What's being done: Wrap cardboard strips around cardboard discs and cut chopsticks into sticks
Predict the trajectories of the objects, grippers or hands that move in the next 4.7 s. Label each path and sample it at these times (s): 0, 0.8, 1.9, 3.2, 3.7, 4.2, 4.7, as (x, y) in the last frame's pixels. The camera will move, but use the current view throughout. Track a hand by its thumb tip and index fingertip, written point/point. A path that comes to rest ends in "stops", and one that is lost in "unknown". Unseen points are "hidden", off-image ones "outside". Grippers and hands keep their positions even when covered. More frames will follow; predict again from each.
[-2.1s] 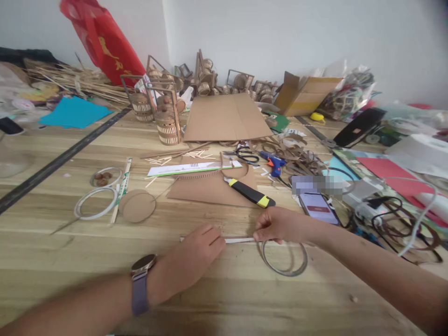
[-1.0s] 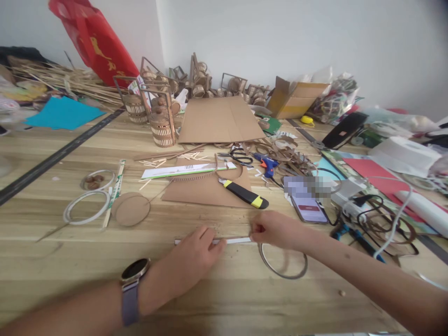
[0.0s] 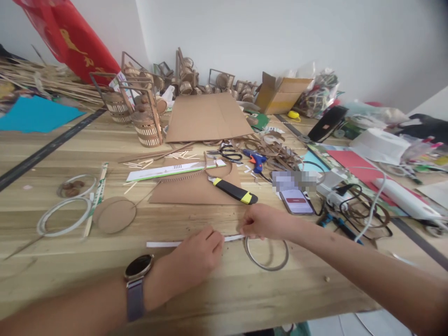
cardboard strip with white tape: (227, 239) (227, 239) (238, 238) (211, 237) (212, 238) (212, 241) (240, 230)
thin roll of double-sided tape: (267, 251) (287, 255) (288, 252) (289, 253) (289, 254) (288, 253) (277, 245)
round cardboard disc: (115, 216) (115, 216) (115, 216) (115, 216) (120, 216) (154, 280) (218, 247)
left hand: (210, 249)/(217, 245) (208, 250)/(218, 244) (217, 246)/(232, 238) (220, 288)/(221, 268) (124, 215)/(125, 203) (136, 242)/(153, 233) (205, 231)/(209, 240)
right hand: (244, 233)/(252, 242) (259, 237)/(271, 242) (261, 234)/(262, 237) (256, 230)/(263, 236) (260, 231)/(264, 238) (260, 232)/(262, 234) (256, 218)/(257, 219)

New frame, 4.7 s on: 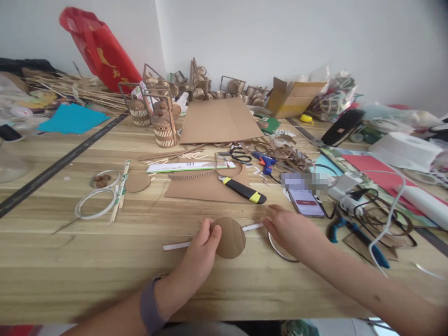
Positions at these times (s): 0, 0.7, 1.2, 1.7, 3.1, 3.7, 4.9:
cardboard strip with white tape: (248, 228) (212, 233) (214, 232) (224, 233) (245, 231) (245, 222) (240, 224)
thin roll of double-sided tape: (286, 245) (286, 262) (286, 262) (286, 262) (290, 257) hidden (248, 225)
round cardboard disc: (227, 238) (231, 224) (224, 221) (228, 225) (241, 225) (241, 225) hidden
left hand: (215, 224)/(219, 233) (202, 242)/(206, 236) (187, 222)/(189, 213) (225, 217)/(228, 213) (228, 224)/(232, 229) (231, 225)/(233, 231) (241, 224)/(245, 232)
right hand: (265, 216)/(266, 218) (238, 225)/(240, 228) (234, 224)/(238, 228) (235, 225)/(231, 228) (277, 232)/(269, 231) (257, 223)/(251, 225) (248, 225)/(242, 226)

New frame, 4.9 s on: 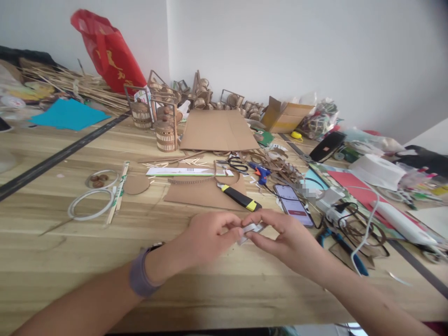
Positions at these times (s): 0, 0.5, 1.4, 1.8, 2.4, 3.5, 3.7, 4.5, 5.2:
cardboard strip with white tape: (242, 230) (166, 239) (154, 255) (129, 266) (165, 254) (132, 266) (132, 265) (155, 232) (134, 244)
thin roll of double-sided tape: (252, 230) (255, 230) (251, 241) (254, 251) (260, 254) (224, 247) (226, 245) (243, 219) (244, 219)
left hand: (242, 230)/(245, 238) (225, 223)/(226, 231) (230, 228)/(230, 237) (234, 230)/(231, 240) (230, 226)/(230, 236) (217, 210)/(218, 218) (215, 210)/(216, 219) (210, 214)/(209, 221) (228, 217)/(222, 210)
right hand: (249, 231)/(243, 232) (247, 225)/(247, 229) (243, 235)/(235, 239) (246, 244)/(236, 247) (247, 244)/(243, 252) (226, 248)/(230, 224) (230, 236)/(232, 217) (240, 229)/(245, 249) (250, 239)/(243, 242)

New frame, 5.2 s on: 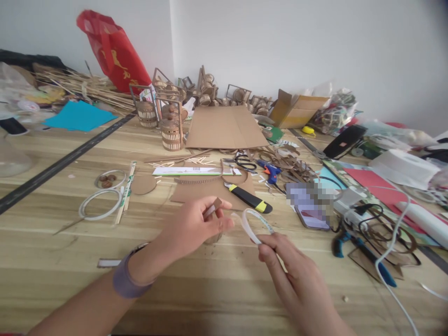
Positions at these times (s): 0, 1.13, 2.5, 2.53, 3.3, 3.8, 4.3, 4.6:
cardboard strip with white tape: (140, 248) (151, 246) (144, 240) (142, 240) (109, 270) (115, 268) (117, 267) (154, 232)
thin roll of double-sided tape: (258, 228) (258, 241) (254, 233) stops
black scissors: (243, 162) (243, 162) (254, 141) (256, 139) (223, 231) (224, 226) (232, 224) (235, 221)
left hand: (238, 222)/(230, 212) (223, 219)/(217, 238) (207, 212)/(211, 222) (207, 211)/(210, 221) (210, 206)/(208, 222) (211, 211)/(207, 228) (211, 211)/(213, 225) (213, 231)/(223, 227)
right hand: (262, 246)/(254, 249) (251, 232)/(247, 233) (243, 138)/(243, 134) (246, 135)/(244, 132) (220, 241)/(220, 230) (219, 245)/(223, 238) (222, 233)/(227, 233) (219, 233)/(227, 223)

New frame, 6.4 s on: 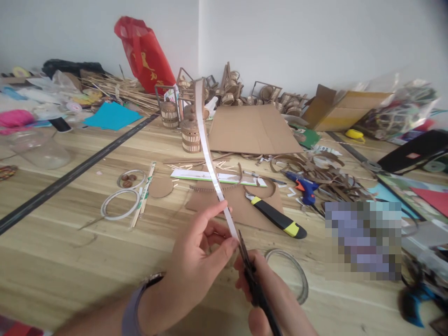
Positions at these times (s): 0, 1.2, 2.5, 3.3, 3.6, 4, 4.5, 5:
cardboard strip with white tape: (208, 161) (215, 169) (209, 176) (210, 187) (215, 195) (216, 197) (216, 209) (220, 212)
left hand: (236, 238)/(228, 206) (237, 241)/(232, 209) (233, 232)/(232, 253) (229, 231)/(226, 252) (233, 237)/(230, 255) (232, 237)/(231, 256) (229, 228)/(226, 245) (230, 231)/(226, 249)
right hand: (252, 316)/(233, 272) (245, 288)/(236, 284) (232, 286)/(238, 278) (242, 302)/(240, 281) (239, 300)/(237, 275) (238, 287)/(239, 282) (251, 297)/(240, 288) (253, 293)/(242, 290)

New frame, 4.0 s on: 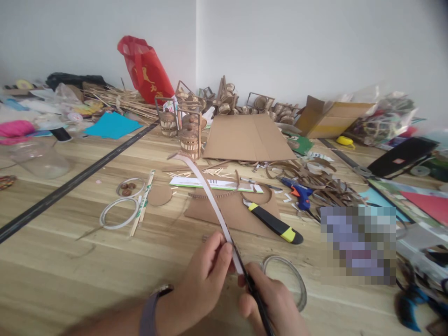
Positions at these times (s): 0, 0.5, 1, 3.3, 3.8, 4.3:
cardboard strip with white tape: (214, 204) (214, 215) (217, 219) (214, 253) stops
left hand: (229, 243)/(229, 262) (227, 234)/(224, 252) (227, 238)/(224, 256) (205, 216)/(199, 240) (205, 219)/(199, 243) (210, 212)/(210, 234)
right hand: (236, 293)/(238, 289) (248, 302)/(239, 295) (250, 298)/(240, 298) unknown

